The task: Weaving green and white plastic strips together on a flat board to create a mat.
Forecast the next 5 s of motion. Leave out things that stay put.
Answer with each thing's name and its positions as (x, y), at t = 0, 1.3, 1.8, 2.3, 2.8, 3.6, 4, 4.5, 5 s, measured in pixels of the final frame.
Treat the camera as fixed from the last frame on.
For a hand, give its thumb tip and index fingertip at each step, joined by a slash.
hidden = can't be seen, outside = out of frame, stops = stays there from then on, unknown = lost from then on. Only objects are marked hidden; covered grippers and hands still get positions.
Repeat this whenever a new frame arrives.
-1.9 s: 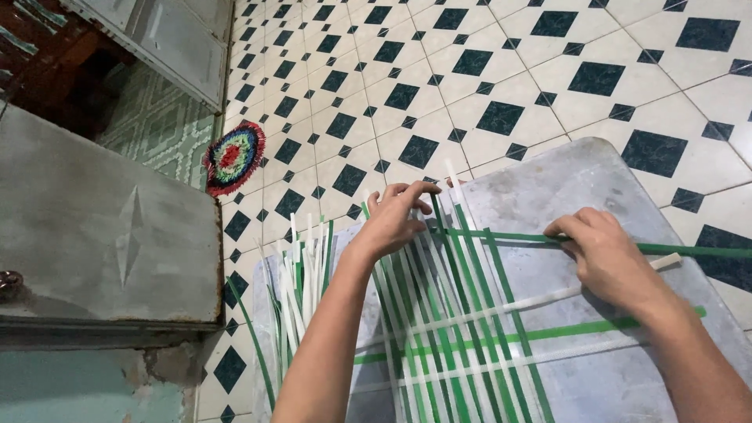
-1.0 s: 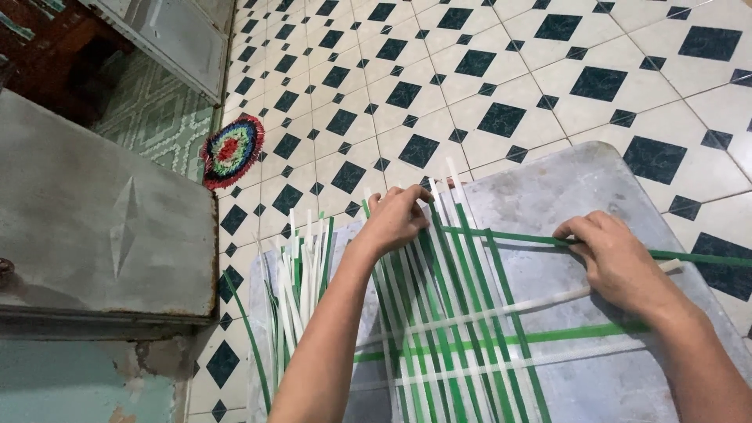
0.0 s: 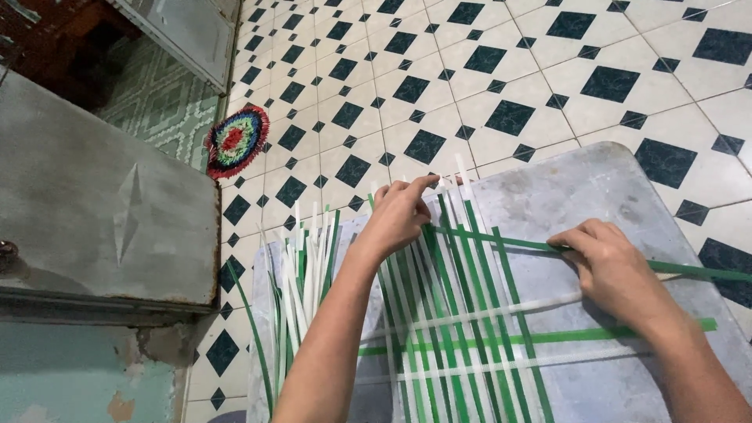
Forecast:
long dark green plastic strip: (593, 255) (593, 264) (592, 264) (589, 265) (588, 269) (581, 269) (584, 270) (587, 268) (593, 265)
left hand: (416, 219)/(439, 178) (425, 227)/(421, 182) (423, 233)/(423, 187) (428, 231)/(411, 213) (430, 230)/(411, 215) (417, 254)/(414, 212) (426, 265)/(419, 249) (397, 252)/(424, 253) (411, 243)/(419, 224)
right hand: (565, 256)/(551, 245) (559, 268)/(551, 259) (578, 271)/(557, 257) (574, 279)/(545, 256) (570, 277)/(546, 255) (569, 278)/(542, 260) (570, 276)/(541, 260) (563, 275)/(535, 256) (555, 274)/(534, 257)

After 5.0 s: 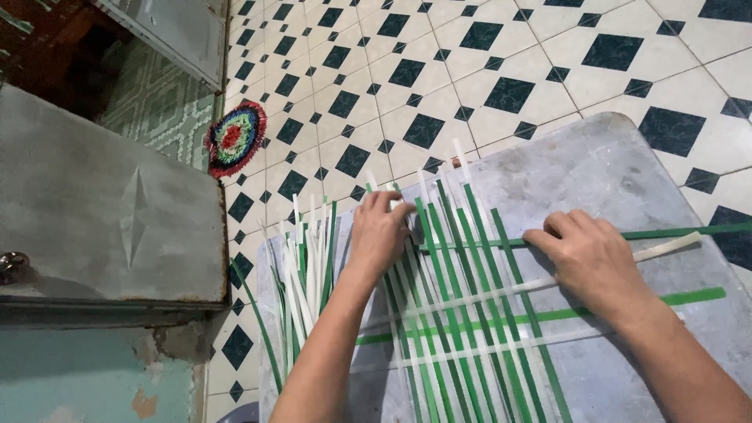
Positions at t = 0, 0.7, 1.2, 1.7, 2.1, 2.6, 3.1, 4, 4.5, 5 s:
long dark green plastic strip: (590, 239) (582, 239) (576, 243) (577, 245) (581, 245) (576, 245) (573, 246) (564, 237) (549, 227) (556, 222)
left hand: (406, 228)/(413, 208) (403, 213)/(406, 213) (406, 206)/(389, 184) (410, 207)/(395, 170) (401, 180)/(390, 183) (388, 180)/(381, 183) (394, 197)/(398, 209) (401, 251)/(409, 238) (406, 253)/(397, 242) (396, 235)/(383, 231)
right hand: (552, 250)/(530, 234) (555, 252)/(528, 236) (561, 255)/(529, 241) (558, 256)/(529, 240) (556, 260)/(529, 242) (562, 257)/(528, 239) (557, 255)/(528, 239) (524, 256)/(522, 226) (414, 262)/(412, 250) (420, 261)/(416, 246)

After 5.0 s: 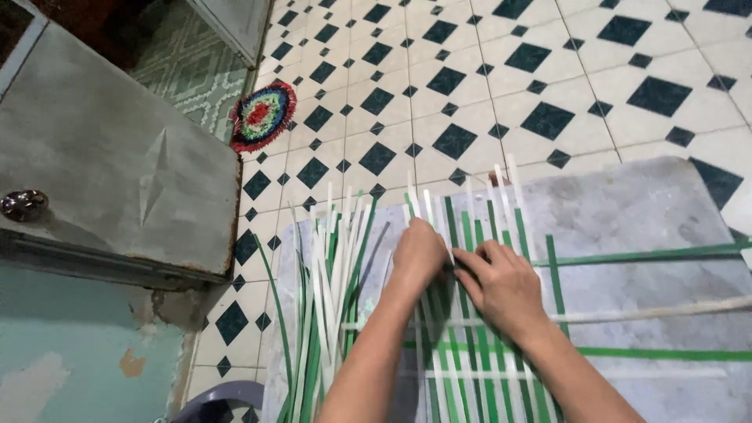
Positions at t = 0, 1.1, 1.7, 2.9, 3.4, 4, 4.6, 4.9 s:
long dark green plastic strip: (611, 257) (613, 252) (609, 252) (598, 255) (581, 277) (583, 277) (581, 282) (584, 285)
left hand: (435, 242)/(420, 235) (445, 242)/(437, 237) (439, 265)/(440, 250) (435, 287)/(438, 277) (423, 295)/(418, 261) (442, 301)/(437, 276) (439, 307)/(411, 251) (442, 310)/(410, 260)
right hand: (457, 272)/(455, 256) (467, 271)/(467, 259) (468, 272)/(468, 268) (604, 249)/(601, 248) (606, 270)/(604, 273) (589, 275)/(590, 274) (587, 284)/(590, 285) (590, 289)/(594, 285)

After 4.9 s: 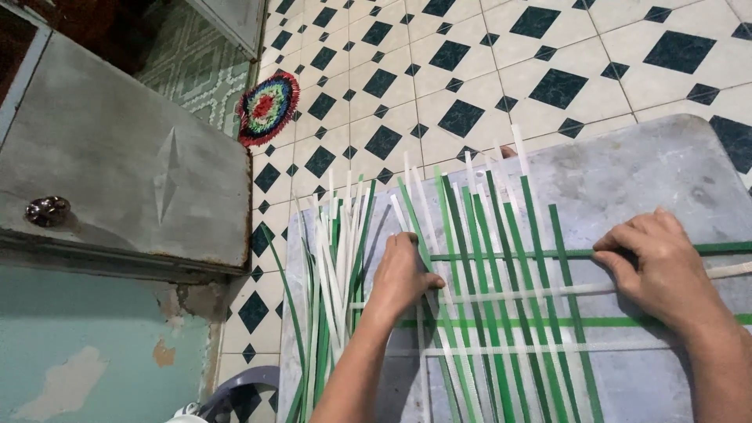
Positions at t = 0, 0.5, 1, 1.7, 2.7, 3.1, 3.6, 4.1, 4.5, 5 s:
long dark green plastic strip: (593, 254) (591, 253) (591, 256) (593, 258) (606, 257) (593, 253) (593, 253) (590, 259) (582, 253) (532, 254)
left hand: (447, 286)/(413, 238) (448, 285)/(431, 254) (435, 287)/(433, 250) (436, 281)/(433, 256) (421, 264)/(429, 260) (425, 284)/(415, 207) (427, 286)/(409, 225) (431, 287)/(400, 241) (513, 410)/(500, 321) outside/(511, 322)
right hand: (599, 257)/(604, 253) (595, 257)/(597, 252) (596, 258)/(599, 258) (594, 259)/(597, 259) (588, 259)/(591, 253) (588, 257)/(589, 251) (586, 257)/(589, 250) (603, 259)/(602, 248) (604, 255)/(599, 247) (594, 254)/(587, 243)

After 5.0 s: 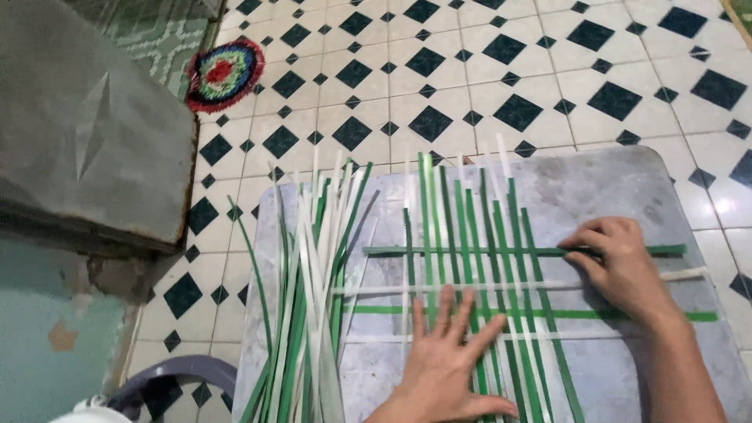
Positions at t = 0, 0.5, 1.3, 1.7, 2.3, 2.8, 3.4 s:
long dark green plastic strip: (525, 251) (491, 254) (492, 260) (492, 260) (494, 258) (500, 270) (499, 274)
green plastic strip: (548, 313) (548, 313) (548, 313) (562, 348) (548, 309) stops
left hand: (513, 411)/(505, 313) (529, 412)/(533, 326) (542, 420)/(540, 331) outside/(543, 338) outside/(563, 366) outside/(545, 353) outside/(544, 358)
right hand: (569, 258)/(563, 248) (543, 254)/(535, 246) outside/(623, 414) outside/(581, 405) (485, 283)/(483, 271) (468, 285)/(467, 272) (466, 279)/(469, 275)

